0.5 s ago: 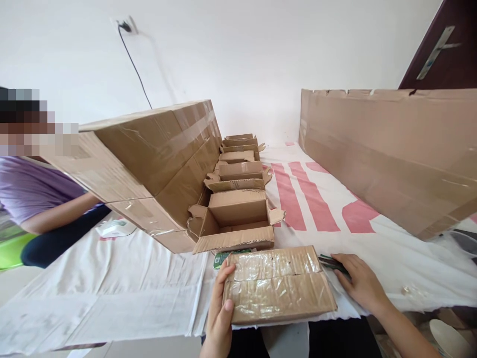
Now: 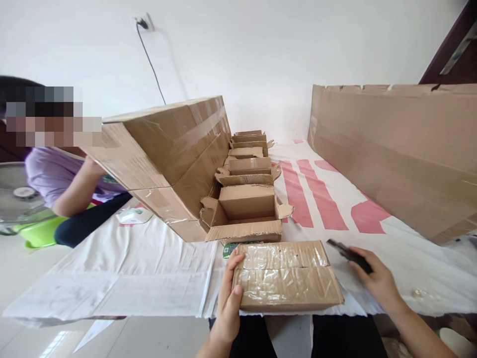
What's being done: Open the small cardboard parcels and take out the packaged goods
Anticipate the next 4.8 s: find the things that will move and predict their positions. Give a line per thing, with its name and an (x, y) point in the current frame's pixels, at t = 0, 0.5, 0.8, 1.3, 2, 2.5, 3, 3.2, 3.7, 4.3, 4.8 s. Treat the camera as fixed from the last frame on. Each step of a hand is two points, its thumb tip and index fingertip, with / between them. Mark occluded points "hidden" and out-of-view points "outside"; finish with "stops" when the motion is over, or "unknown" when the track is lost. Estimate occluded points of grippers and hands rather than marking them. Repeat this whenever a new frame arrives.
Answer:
green and black utility knife: (350, 256) (267, 255) (286, 254) (337, 255) (305, 258) (336, 255) (342, 255) (347, 246) (349, 253) hidden hidden
right hand: (351, 259)/(349, 248) (280, 250)/(267, 250) (294, 253)/(280, 255) (357, 250)/(335, 255) (311, 256)/(300, 259) (347, 253)/(331, 257) (362, 248)/(343, 250) (353, 249)/(343, 236) (351, 253)/(344, 246) (329, 266)/(325, 273) (327, 273)/(326, 273)

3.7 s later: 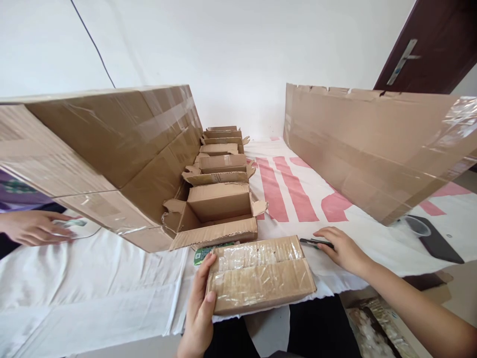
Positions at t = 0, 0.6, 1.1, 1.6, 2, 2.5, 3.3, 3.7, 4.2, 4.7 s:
right hand: (320, 242)/(314, 237) (299, 258)/(296, 266) (298, 265)/(297, 265) (296, 261)/(297, 264) (294, 261)/(297, 263) (297, 264)/(299, 264) (295, 262)/(299, 263) (297, 265)/(301, 264) (301, 263)/(301, 273) (299, 262)/(297, 272)

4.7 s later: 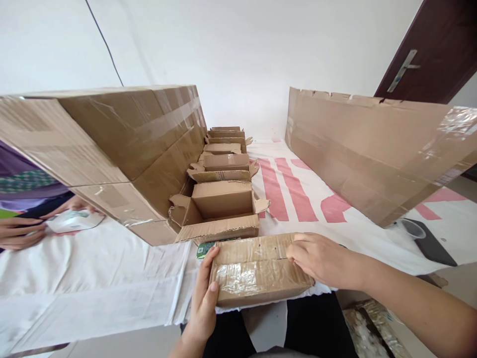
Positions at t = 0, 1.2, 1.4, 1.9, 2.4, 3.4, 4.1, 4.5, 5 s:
right hand: (299, 256)/(297, 266) (288, 256)/(292, 266) (300, 255)/(287, 258) (303, 261)/(297, 264) (306, 270)/(296, 268) (307, 268)/(308, 279) (303, 250)/(301, 260) (309, 244)/(307, 247) (361, 252)/(357, 254)

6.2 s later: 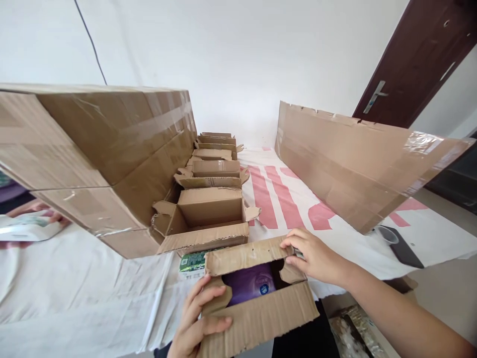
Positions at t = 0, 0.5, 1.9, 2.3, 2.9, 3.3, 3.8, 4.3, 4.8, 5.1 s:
small taped cardboard parcel: (257, 296) (256, 294) (260, 293) (262, 292) (263, 293) (261, 292) (263, 301) (265, 287) stops
purple tissue pack: (251, 284) (251, 284) (251, 284) (251, 284) (250, 282) (251, 283) (251, 273) (234, 217) (233, 195) (275, 215)
left hand: (223, 332)/(231, 324) (224, 335)/(228, 323) (225, 344)/(228, 338) (224, 333)/(227, 328) (226, 336)/(228, 329) (227, 336)/(229, 328) (203, 323)/(210, 312) (225, 221)/(213, 191) (224, 203)/(211, 178) (213, 244)/(213, 201)
right hand: (288, 257)/(283, 252) (288, 257)/(283, 254) (287, 233)/(285, 222) (276, 256)/(271, 259) (265, 300)/(263, 272) (271, 269)/(264, 276) (279, 247)/(275, 255) (265, 207)/(258, 212) (253, 204)/(260, 178) (289, 218)/(284, 191)

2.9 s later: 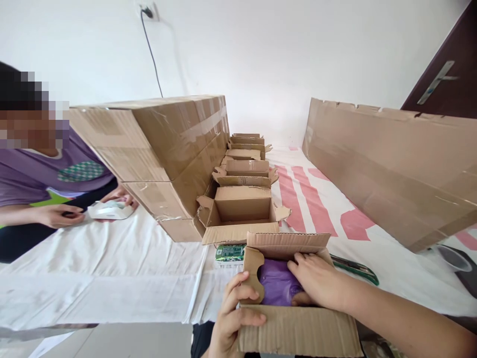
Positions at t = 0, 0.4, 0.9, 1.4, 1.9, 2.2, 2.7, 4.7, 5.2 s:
small taped cardboard parcel: (294, 296) (292, 295) (295, 304) (310, 294) (310, 294) (310, 294) (310, 294) hidden (247, 222)
purple tissue pack: (280, 282) (282, 283) (290, 277) (276, 218) (272, 195) (321, 220) (356, 260) (346, 264) (342, 268)
green and white packet: (230, 256) (230, 256) (230, 256) (230, 256) (230, 256) (232, 253) (233, 251) (247, 215) hidden
left hand: (260, 330)/(262, 324) (262, 330)/(263, 323) (240, 312)/(245, 304) (266, 221)/(251, 190) (262, 202)/(248, 178) (255, 241)/(253, 200) (240, 261)/(244, 249) unknown
right hand: (295, 303)/(293, 274) (302, 274)/(294, 279) (317, 254)/(313, 260) (304, 210)/(297, 214) (289, 206)/(296, 179) (331, 224)/(323, 195) (365, 260)/(361, 257) (356, 266)/(350, 261) (352, 270)/(343, 267)

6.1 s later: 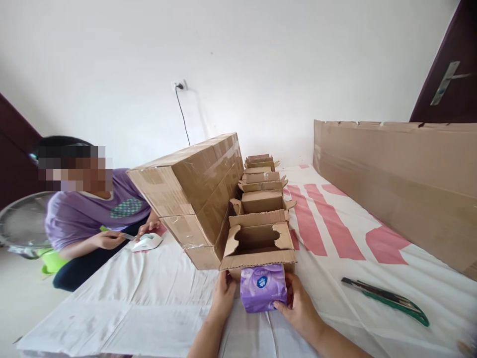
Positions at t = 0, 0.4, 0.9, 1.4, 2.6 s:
small taped cardboard parcel: (259, 245) (260, 243) (256, 246) (253, 244) (242, 248)
green and black utility knife: (388, 299) (388, 299) (388, 299) (388, 299) (345, 281)
purple tissue pack: (264, 287) (264, 287) (264, 288) (260, 288) (252, 290)
left hand: (235, 276)/(234, 272) (237, 280)/(242, 266) (248, 272)/(248, 251) (233, 244)/(229, 234) (232, 249)/(232, 236)
right hand: (278, 303)/(281, 277) (279, 303)/(280, 279) (278, 302)/(280, 280) (277, 300)/(279, 281) (365, 277)/(367, 272)

